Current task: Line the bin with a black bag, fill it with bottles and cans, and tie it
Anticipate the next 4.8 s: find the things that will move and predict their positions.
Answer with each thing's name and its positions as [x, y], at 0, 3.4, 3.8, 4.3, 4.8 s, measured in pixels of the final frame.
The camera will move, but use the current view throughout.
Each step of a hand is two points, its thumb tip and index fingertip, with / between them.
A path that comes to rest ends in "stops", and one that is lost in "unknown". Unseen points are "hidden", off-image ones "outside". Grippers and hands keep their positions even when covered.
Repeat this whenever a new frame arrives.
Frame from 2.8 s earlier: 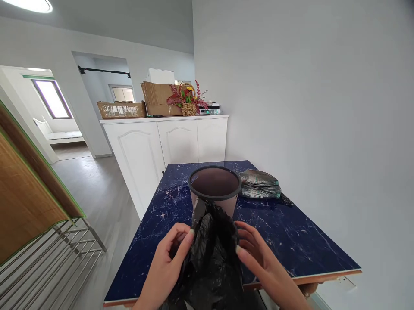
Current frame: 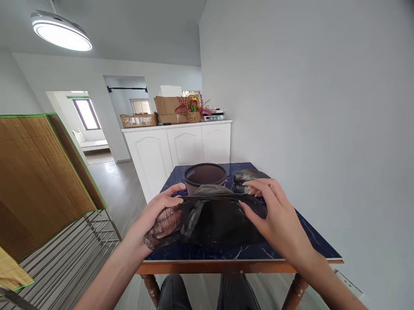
black bin liner: [210, 220] [212, 193] [212, 192] [200, 195] [209, 197]
left hand: [182, 198]/[184, 189] [170, 160]/[167, 142] [174, 169]/[170, 161] [169, 154]/[166, 148] [178, 154]/[176, 152]

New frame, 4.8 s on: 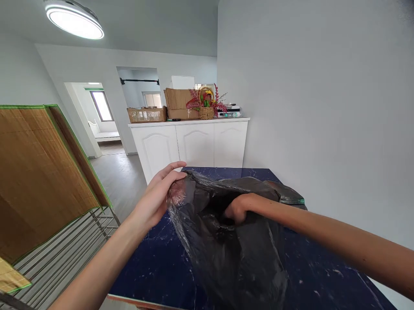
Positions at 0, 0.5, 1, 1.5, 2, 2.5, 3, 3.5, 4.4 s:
mauve waste bin with dark rim: hidden hidden [225, 229] [225, 229] [225, 229] [225, 229] [222, 227] [271, 247] [356, 262]
black bin liner: [230, 234] [233, 215] [225, 205] [226, 206] [226, 215] [225, 214] [224, 219] [276, 230] [369, 242]
left hand: [189, 173]/[186, 165] [179, 172]/[172, 162] [190, 211]/[190, 201] [196, 224]/[197, 208] [195, 242]/[199, 247] [198, 233]/[186, 200] [198, 270]/[197, 229] [173, 251]/[173, 232] [172, 248]/[173, 232]
right hand: [220, 231]/[221, 222] [227, 175]/[221, 176] [243, 181]/[236, 190] [266, 211]/[263, 207] [262, 241]/[262, 242] [268, 217]/[261, 193] [244, 236]/[245, 231] [301, 259]/[295, 252] [348, 286]/[338, 257]

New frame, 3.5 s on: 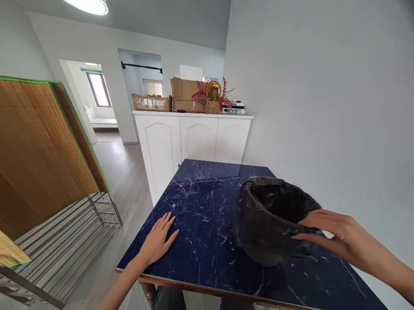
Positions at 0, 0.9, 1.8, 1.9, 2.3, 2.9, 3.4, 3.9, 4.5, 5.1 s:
mauve waste bin with dark rim: [275, 228] [349, 240] [336, 239] stops
black bin liner: [278, 215] [358, 225] [345, 227] stops
filled translucent black bag: [280, 189] [280, 189] [275, 191] [274, 190] [265, 191] [259, 192] [251, 189] [248, 189] [221, 192] [222, 190]
left hand: [177, 233]/[176, 217] [176, 230]/[176, 217] [174, 231]/[176, 216] [174, 231]/[176, 216] [174, 231]/[176, 215] [174, 230]/[176, 214] [175, 230]/[176, 215] [175, 231]/[177, 216] [208, 225]/[213, 218] [212, 216]/[214, 204]
right hand: [302, 238]/[296, 233] [341, 258]/[337, 233] [262, 208]/[260, 206] [261, 207]/[259, 206] [250, 207]/[246, 202] [264, 205]/[275, 195] [263, 208]/[261, 200] [245, 207]/[246, 206] [220, 219]/[217, 210] [222, 223]/[219, 210]

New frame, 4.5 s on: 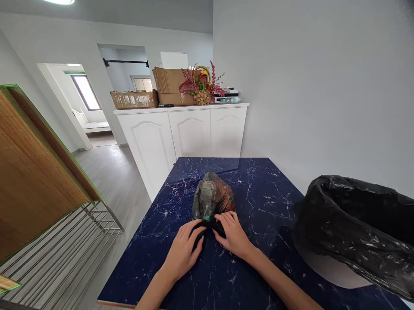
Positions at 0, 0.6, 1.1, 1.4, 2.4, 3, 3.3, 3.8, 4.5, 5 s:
filled translucent black bag: [213, 200] [214, 198] [214, 199] [214, 200] [215, 201] [219, 203] [219, 213] [210, 227] [186, 247] [180, 260]
left hand: [202, 240]/[207, 230] [206, 227]/[208, 212] [206, 226]/[204, 208] [204, 226]/[200, 206] [207, 229]/[201, 215] [213, 209]/[213, 213] [210, 198]/[210, 206] [205, 195]/[205, 203] [175, 188]/[177, 196] [172, 195]/[171, 198]
right hand: [216, 228]/[212, 219] [218, 235]/[213, 220] [222, 225]/[220, 221] [221, 231]/[218, 224] [222, 227]/[218, 222] [244, 216]/[239, 212] [240, 225]/[234, 229] [210, 230]/[215, 220] [215, 288]/[212, 299] outside

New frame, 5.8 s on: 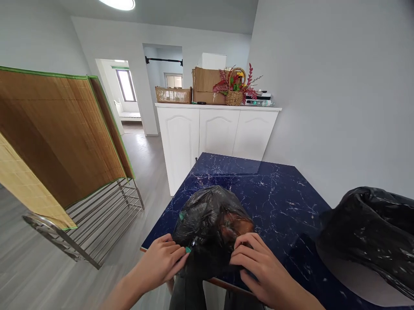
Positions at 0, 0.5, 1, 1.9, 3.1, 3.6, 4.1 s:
filled translucent black bag: [212, 228] [213, 236] [223, 219] [236, 213] [240, 210] [240, 206] [238, 207]
small clear bottle with teal cap: [194, 239] [193, 241] [205, 220] [178, 175] [190, 174] stops
left hand: [189, 253]/[179, 267] [190, 263]/[182, 251] [197, 229]/[198, 227] [174, 164]/[172, 162] [227, 215]/[239, 210] [222, 186]/[224, 177] [218, 198]/[219, 186]
right hand: [242, 264]/[230, 270] [234, 285]/[222, 290] [246, 250]/[232, 240] [257, 229]/[250, 216] [257, 228]/[248, 226] [259, 227]/[248, 221] [259, 228]/[247, 219]

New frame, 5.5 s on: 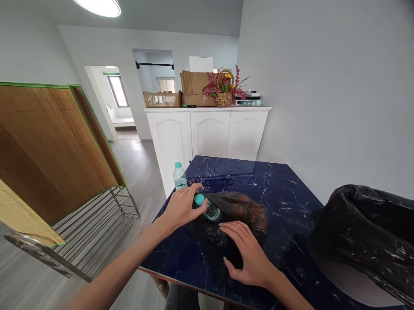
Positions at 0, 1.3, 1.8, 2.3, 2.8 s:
filled translucent black bag: [232, 226] [227, 228] [229, 228] [230, 225] [237, 219]
small clear bottle with teal cap: [210, 209] [155, 199] [166, 195] stops
left hand: [205, 200]/[203, 189] [156, 181]/[158, 185] [172, 178]/[170, 181] [168, 181]/[158, 174] [232, 231]/[237, 220]
right hand: [229, 256]/[220, 230] [221, 248]/[216, 228] [238, 238]/[235, 219] [245, 226]/[243, 208] [249, 221]/[242, 208]

